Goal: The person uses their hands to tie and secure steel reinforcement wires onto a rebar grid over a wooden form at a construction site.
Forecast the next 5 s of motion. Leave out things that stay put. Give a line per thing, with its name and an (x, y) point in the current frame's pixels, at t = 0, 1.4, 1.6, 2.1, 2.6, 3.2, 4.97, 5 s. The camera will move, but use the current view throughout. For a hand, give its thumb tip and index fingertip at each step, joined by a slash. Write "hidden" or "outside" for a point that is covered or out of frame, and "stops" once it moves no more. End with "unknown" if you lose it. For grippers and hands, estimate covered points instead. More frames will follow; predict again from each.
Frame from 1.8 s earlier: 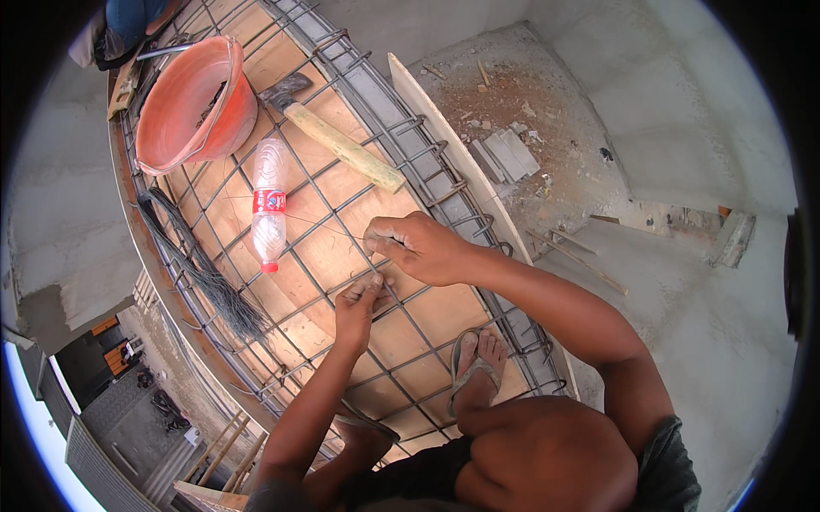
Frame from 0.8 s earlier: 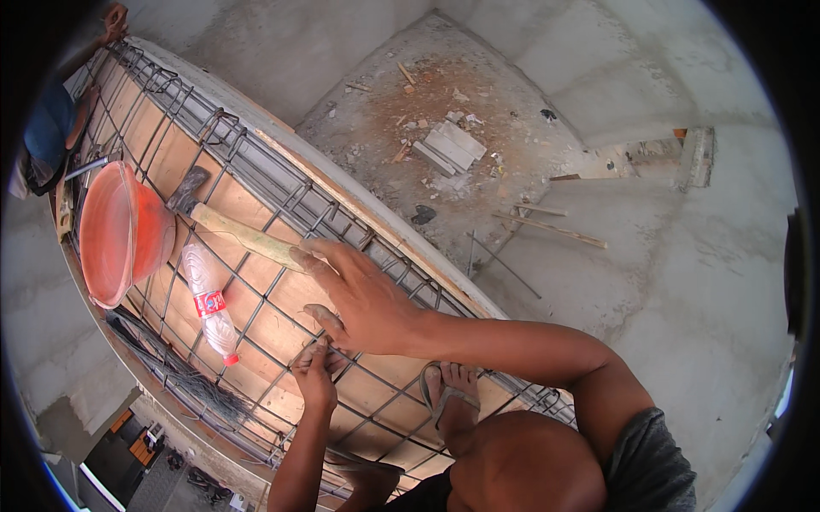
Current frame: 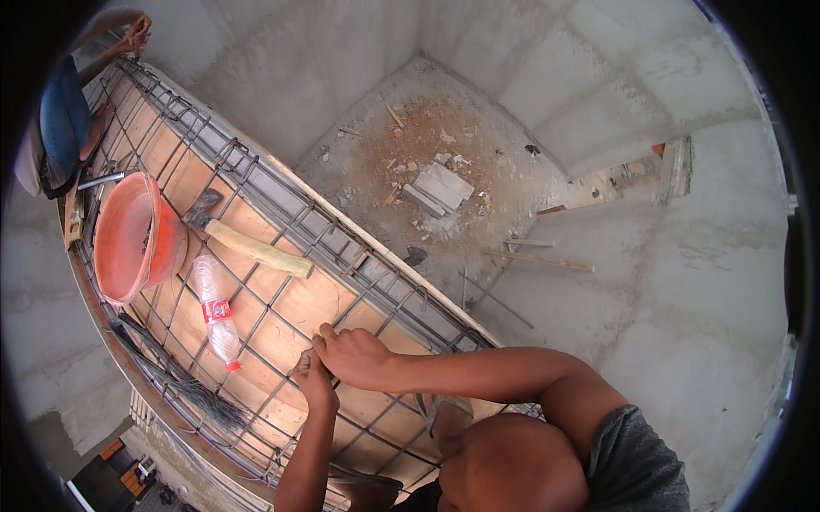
thin steel tie wire: (311, 346) (314, 346) (311, 341) (323, 349) (346, 372) (357, 374) (348, 274) (348, 273)
left hand: (314, 344)/(323, 356) (319, 357)/(317, 345) (319, 357)/(317, 350) (320, 355)/(318, 360) (336, 362)/(340, 352) (351, 368)/(365, 382) (347, 284)/(343, 273) (347, 282)/(343, 272)
right hand: (337, 357)/(331, 340) (332, 355)/(309, 318) (334, 333)/(318, 311) (356, 365)/(349, 354) (355, 405)/(349, 394) (366, 396)/(357, 388) (359, 240)/(359, 240) (359, 240)/(359, 240)

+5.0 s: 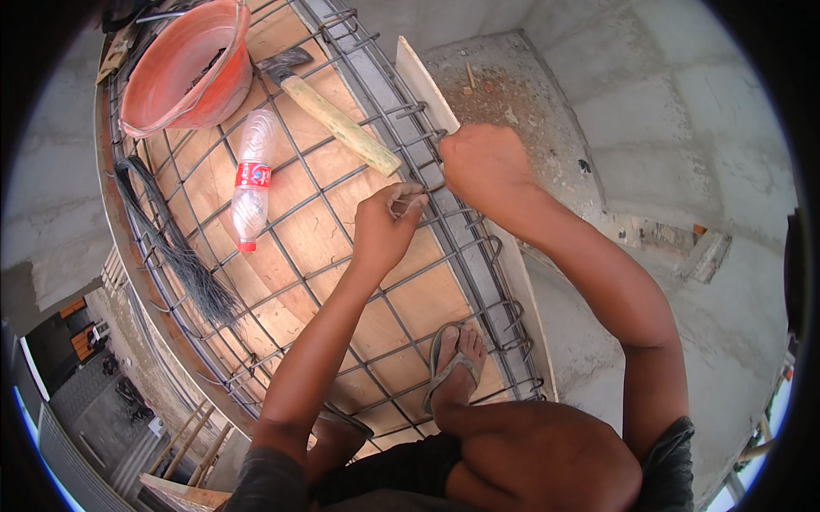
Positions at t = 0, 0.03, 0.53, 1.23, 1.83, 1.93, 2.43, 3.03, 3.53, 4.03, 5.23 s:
thin steel tie wire: (429, 192) (429, 192) (432, 188) (436, 191) (431, 190) (430, 190) (426, 199) (413, 210) (384, 176) (428, 155) (430, 191)
left hand: (423, 202)/(419, 190) (423, 201)/(420, 189) (428, 198)/(425, 187) (433, 192)/(427, 185) (434, 191)/(427, 183) (434, 190)/(427, 185) (429, 204)/(429, 186) (423, 215)/(413, 211) (385, 165)/(391, 170) (430, 147)/(420, 147) (413, 205)/(407, 200)
right hand: (462, 163)/(460, 164) (460, 163)/(459, 164) (451, 165)/(449, 164) (444, 246)/(456, 200) (441, 248)/(450, 212) (443, 245)/(451, 215) (442, 261)/(457, 235) (400, 344)/(410, 332) (410, 313)/(416, 303) (451, 188)/(444, 185) (474, 202)/(470, 192)

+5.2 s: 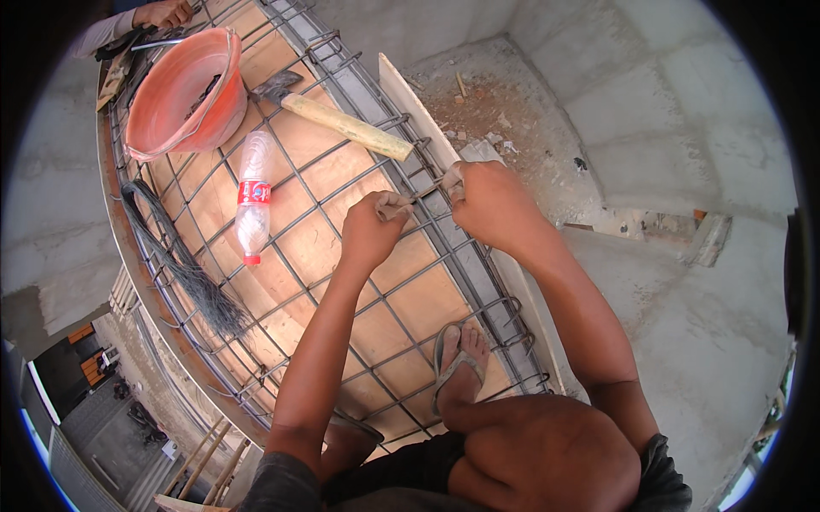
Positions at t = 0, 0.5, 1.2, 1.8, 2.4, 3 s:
thin steel tie wire: (420, 197) (394, 219) (410, 223) (422, 222) (408, 219) (427, 233)
left hand: (405, 212)/(399, 207) (394, 218)/(390, 213) (407, 221)/(399, 203) (415, 220)/(402, 198) (410, 225)/(396, 200) (422, 229)/(399, 196)
right hand: (461, 203)/(458, 194) (455, 232)/(453, 224) (441, 267)/(443, 248) (439, 252)/(432, 227) (428, 240)/(418, 222) (440, 266)/(429, 250)

